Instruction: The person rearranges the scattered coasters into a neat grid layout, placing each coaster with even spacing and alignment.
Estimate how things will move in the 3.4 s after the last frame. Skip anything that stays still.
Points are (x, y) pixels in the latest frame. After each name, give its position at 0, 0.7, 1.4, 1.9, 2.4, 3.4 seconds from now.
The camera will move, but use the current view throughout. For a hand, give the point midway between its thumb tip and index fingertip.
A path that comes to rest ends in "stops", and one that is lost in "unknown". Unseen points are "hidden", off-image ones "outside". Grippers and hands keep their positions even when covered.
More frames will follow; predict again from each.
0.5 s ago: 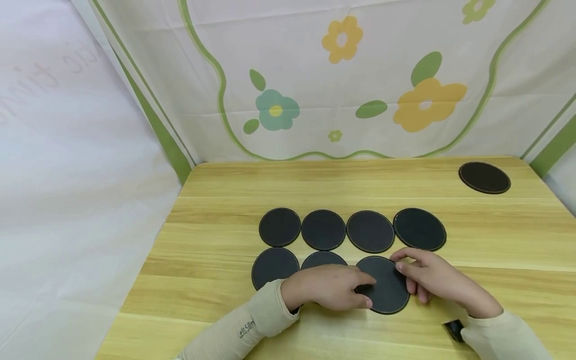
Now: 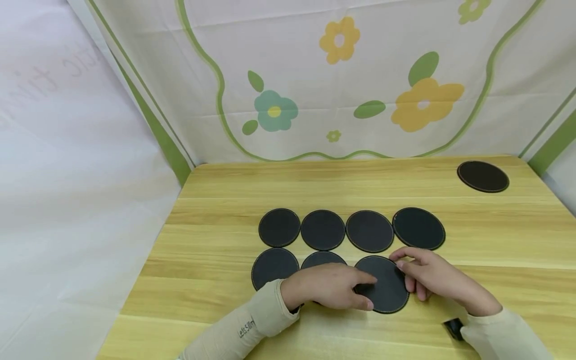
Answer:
round black coaster: (482, 177) (482, 177) (482, 177) (482, 177) (470, 179) (447, 183)
left hand: (378, 297) (376, 294) (376, 299) (377, 303) (375, 298) (381, 285)
right hand: (394, 265) (392, 265) (419, 239) (491, 183) unknown

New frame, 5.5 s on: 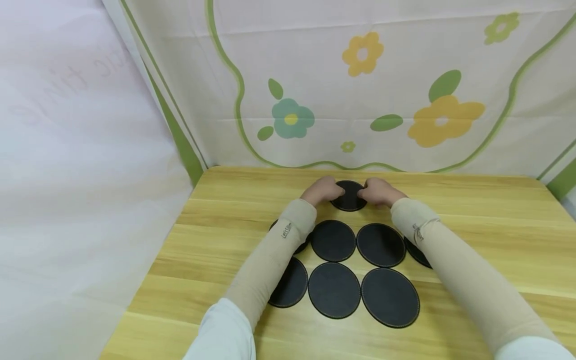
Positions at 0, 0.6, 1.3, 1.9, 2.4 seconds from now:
round black coaster: (348, 196) (347, 187) (348, 169) (352, 172) (359, 191)
left hand: (340, 192) (333, 182) (334, 163) (336, 163) (341, 178)
right hand: (363, 194) (363, 187) (368, 162) (373, 164) (378, 183)

